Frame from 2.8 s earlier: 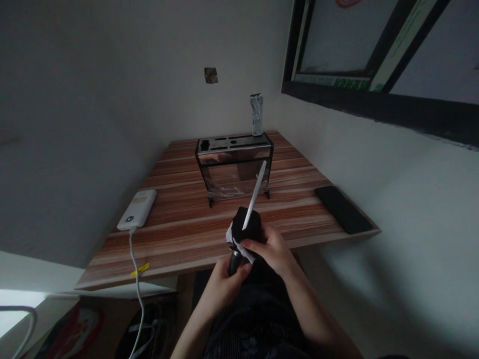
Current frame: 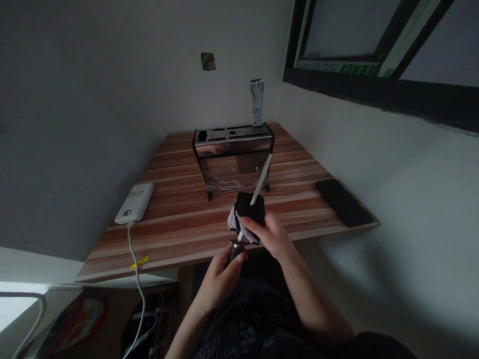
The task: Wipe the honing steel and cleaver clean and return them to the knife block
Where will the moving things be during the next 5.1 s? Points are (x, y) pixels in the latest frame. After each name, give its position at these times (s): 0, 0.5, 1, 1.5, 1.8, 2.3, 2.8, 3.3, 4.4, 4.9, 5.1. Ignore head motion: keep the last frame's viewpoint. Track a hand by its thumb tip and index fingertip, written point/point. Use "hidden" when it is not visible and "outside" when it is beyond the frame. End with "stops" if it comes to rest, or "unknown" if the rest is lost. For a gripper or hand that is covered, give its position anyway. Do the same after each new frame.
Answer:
honing steel with black handle: (249, 213) (249, 211) (240, 209) (246, 212) (254, 216) (263, 233) (267, 236) (267, 233) (249, 212) (255, 214) (256, 218)
black and white cloth: (247, 215) (242, 226) (236, 223) (239, 227) (249, 224) (283, 202) (300, 196) (291, 198) (243, 225) (250, 222) (256, 218)
left hand: (244, 253)/(245, 258) (244, 254)/(246, 261) (242, 250)/(244, 247) (242, 255)/(245, 251) (248, 258)/(251, 257) (250, 267)/(249, 273) (248, 274)/(245, 281) (252, 268)/(251, 275) (245, 248)/(248, 251) (247, 248)/(248, 252) (246, 254)/(245, 258)
right hand: (241, 219)/(241, 225) (234, 239)/(232, 228) (237, 227)/(228, 219) (231, 237)/(231, 221) (244, 228)/(241, 222) (282, 201)/(275, 201) (306, 191)/(295, 194) (291, 193)/(281, 196) (236, 229)/(233, 220) (243, 225)/(241, 219) (250, 220)/(249, 216)

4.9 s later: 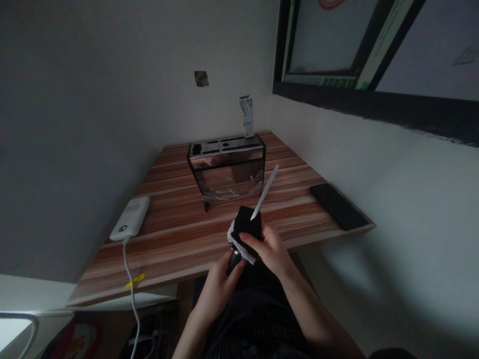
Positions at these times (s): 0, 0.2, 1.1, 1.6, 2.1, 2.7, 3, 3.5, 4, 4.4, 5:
honing steel with black handle: (251, 222) (253, 227) (261, 246) (261, 247) (256, 232) (251, 215) (248, 219) (250, 221) (254, 228) (258, 241) (265, 248)
black and white cloth: (245, 231) (252, 227) (290, 208) (287, 209) (266, 220) (242, 233) (240, 236) (243, 234) (254, 228) (271, 217) (291, 209)
left hand: (245, 259)/(246, 262) (244, 264)/(244, 269) (243, 285)/(242, 293) (244, 287)/(244, 290) (249, 269)/(247, 278) (246, 257)/(248, 264) (246, 259)/(247, 263) (245, 261)/(248, 262) (248, 264)/(250, 266) (249, 275)/(249, 282) (249, 289)/(250, 293)
right hand: (239, 235)/(237, 229) (246, 229)/(245, 226) (292, 203)/(283, 204) (290, 202)/(281, 202) unknown

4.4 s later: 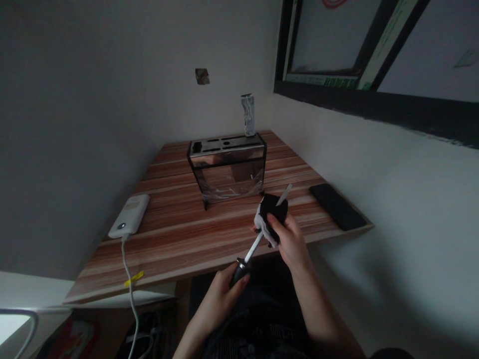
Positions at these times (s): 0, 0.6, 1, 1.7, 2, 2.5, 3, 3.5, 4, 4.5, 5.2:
honing steel with black handle: (257, 240) (264, 247) (264, 249) (249, 214) (248, 219) (252, 220) (257, 241) (268, 247) (268, 250) (258, 236) (249, 218)
black and white cloth: (271, 216) (291, 209) (289, 209) (244, 230) (243, 233) (248, 230) (272, 214) (294, 208) (293, 209) (263, 219) (242, 235)
left hand: (248, 274)/(248, 280) (248, 288)/(249, 292) (252, 286)/(251, 290) (250, 255)/(250, 255) (249, 257)/(250, 257) (249, 258)/(252, 257) (248, 273)/(246, 280) (252, 284)/(251, 289) (254, 289)/(255, 286) (254, 271)/(251, 280) (250, 257)/(249, 261)
right hand: (268, 214)/(262, 215) (292, 203)/(283, 205) (288, 202)/(279, 205) (236, 237)/(233, 226) (235, 240)/(233, 229) (241, 234)/(239, 225) (267, 214)/(263, 211) (296, 202)/(290, 202) (297, 201)/(289, 201) (264, 215)/(255, 219) (236, 238)/(231, 232)

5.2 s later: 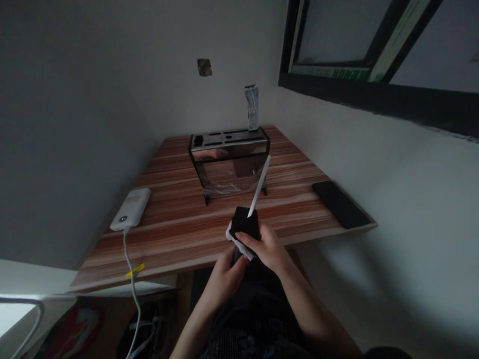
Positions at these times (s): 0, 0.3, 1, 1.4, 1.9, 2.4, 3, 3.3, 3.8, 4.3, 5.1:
honing steel with black handle: (250, 214) (249, 216) (256, 234) (258, 244) (260, 246) (257, 221) (261, 200) (261, 203) (267, 210) (272, 210) (254, 200)
black and white cloth: (243, 230) (243, 231) (267, 213) (282, 208) (291, 206) (258, 215) (250, 216) (251, 216) (279, 196) (309, 172) (246, 213)
left hand: (250, 253)/(250, 256) (248, 256)/(248, 256) (249, 269)/(246, 277) (247, 279)/(246, 286) (248, 283)/(245, 290) (252, 256)/(249, 265) (251, 238)/(249, 242) (251, 239)/(246, 244) (254, 240)/(251, 246) (255, 243)/(249, 248) (247, 234)/(244, 242)
right hand: (236, 234)/(232, 227) (238, 230)/(233, 228) (265, 211)/(257, 213) (282, 202)/(272, 205) (294, 198)/(283, 200) (254, 214)/(247, 222) (244, 219)/(242, 213) (245, 218)/(243, 212) (275, 194)/(268, 196) (310, 164)/(298, 167) (239, 215)/(237, 211)

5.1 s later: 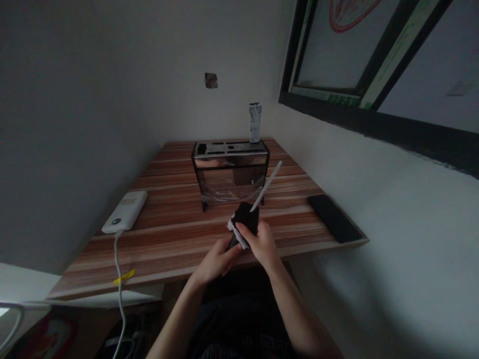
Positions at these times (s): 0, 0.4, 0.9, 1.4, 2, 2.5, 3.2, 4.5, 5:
honing steel with black handle: (252, 209) (255, 210) (258, 213) (263, 220) (266, 220) (252, 212) (255, 215) (251, 209) (255, 211)
black and white cloth: (244, 221) (247, 223) (258, 216) (283, 198) (301, 187) (250, 217) (259, 212) (245, 222) (250, 221)
left hand: (244, 244)/(240, 251) (246, 245)/(240, 252) (248, 246)/(248, 249) (250, 249)/(248, 254) (250, 252)/(243, 258) (244, 243)/(241, 251) (247, 246)/(240, 256) (244, 243)/(241, 251) (248, 244)/(245, 250)
right hand: (237, 223)/(235, 220) (239, 225)/(238, 218) (253, 214)/(251, 214) (282, 193)/(274, 196) (303, 179)/(293, 180) (244, 218)/(242, 215) (254, 211)/(253, 210) (240, 223)/(238, 219) (243, 223)/(243, 218)

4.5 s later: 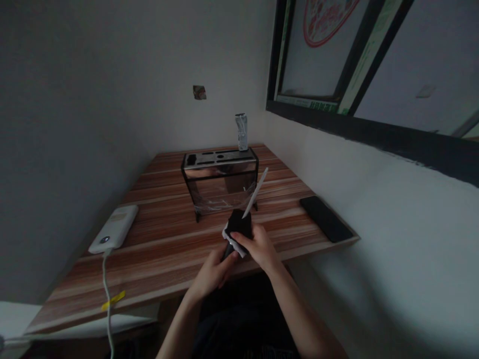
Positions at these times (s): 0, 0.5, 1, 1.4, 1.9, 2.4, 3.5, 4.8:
honing steel with black handle: (244, 216) (248, 218) (252, 222) (257, 226) (260, 224) (251, 223) (255, 216) (252, 218)
black and white cloth: (238, 230) (243, 229) (256, 218) (278, 198) (290, 189) (266, 204) (247, 227) (245, 232)
left hand: (238, 251)/(236, 260) (242, 252)/(240, 259) (243, 255)/(241, 262) (245, 258)/(244, 261) (246, 259)/(242, 267) (243, 256)/(239, 263) (237, 251)/(236, 253) (238, 252)/(238, 259)
right hand: (232, 232)/(231, 227) (236, 231)/(236, 226) (251, 216)/(249, 214) (276, 193)/(271, 193) (291, 181)/(285, 181) (265, 198)/(257, 201) (238, 228)/(240, 221) (233, 234)/(236, 229)

